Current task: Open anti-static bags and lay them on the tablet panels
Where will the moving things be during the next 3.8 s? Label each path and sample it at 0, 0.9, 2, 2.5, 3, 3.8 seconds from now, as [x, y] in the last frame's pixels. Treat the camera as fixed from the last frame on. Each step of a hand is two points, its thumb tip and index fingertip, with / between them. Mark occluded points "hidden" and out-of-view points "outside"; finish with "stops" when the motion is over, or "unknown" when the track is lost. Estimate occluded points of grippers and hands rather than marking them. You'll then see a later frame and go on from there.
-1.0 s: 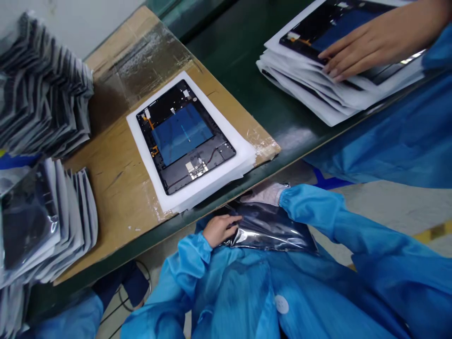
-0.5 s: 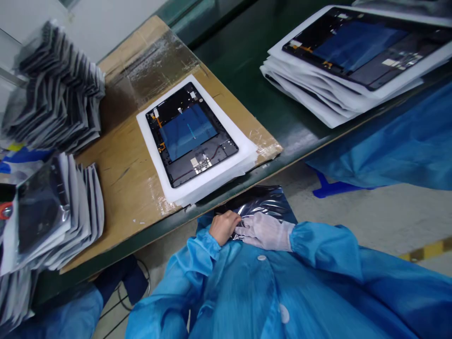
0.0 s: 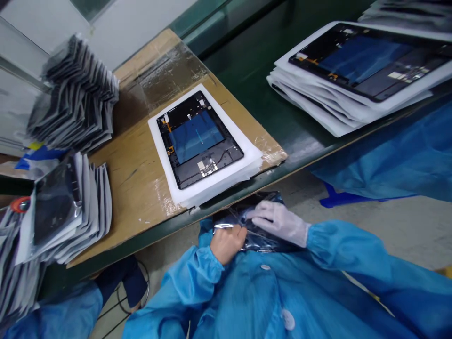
shiny grey anti-static bag: [253, 226] outside [143, 215] [140, 214] [139, 216] [138, 218]
left hand: [239, 235]/[242, 233] outside [144, 237]/[147, 237] [144, 234]/[147, 236] [140, 233]/[144, 234] [136, 225]/[141, 225]

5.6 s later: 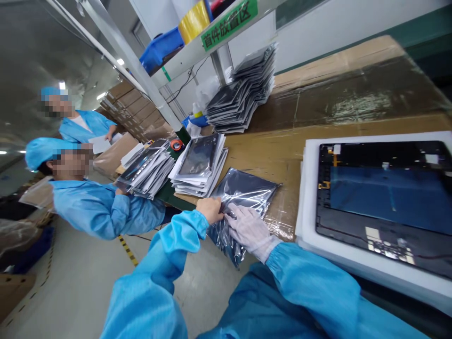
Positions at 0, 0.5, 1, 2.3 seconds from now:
shiny grey anti-static bag: [240, 209] [240, 206] [238, 207] [228, 222]
left hand: [223, 215]/[219, 205] [219, 211]/[217, 207] [215, 211]/[212, 216] [176, 252]/[179, 252]

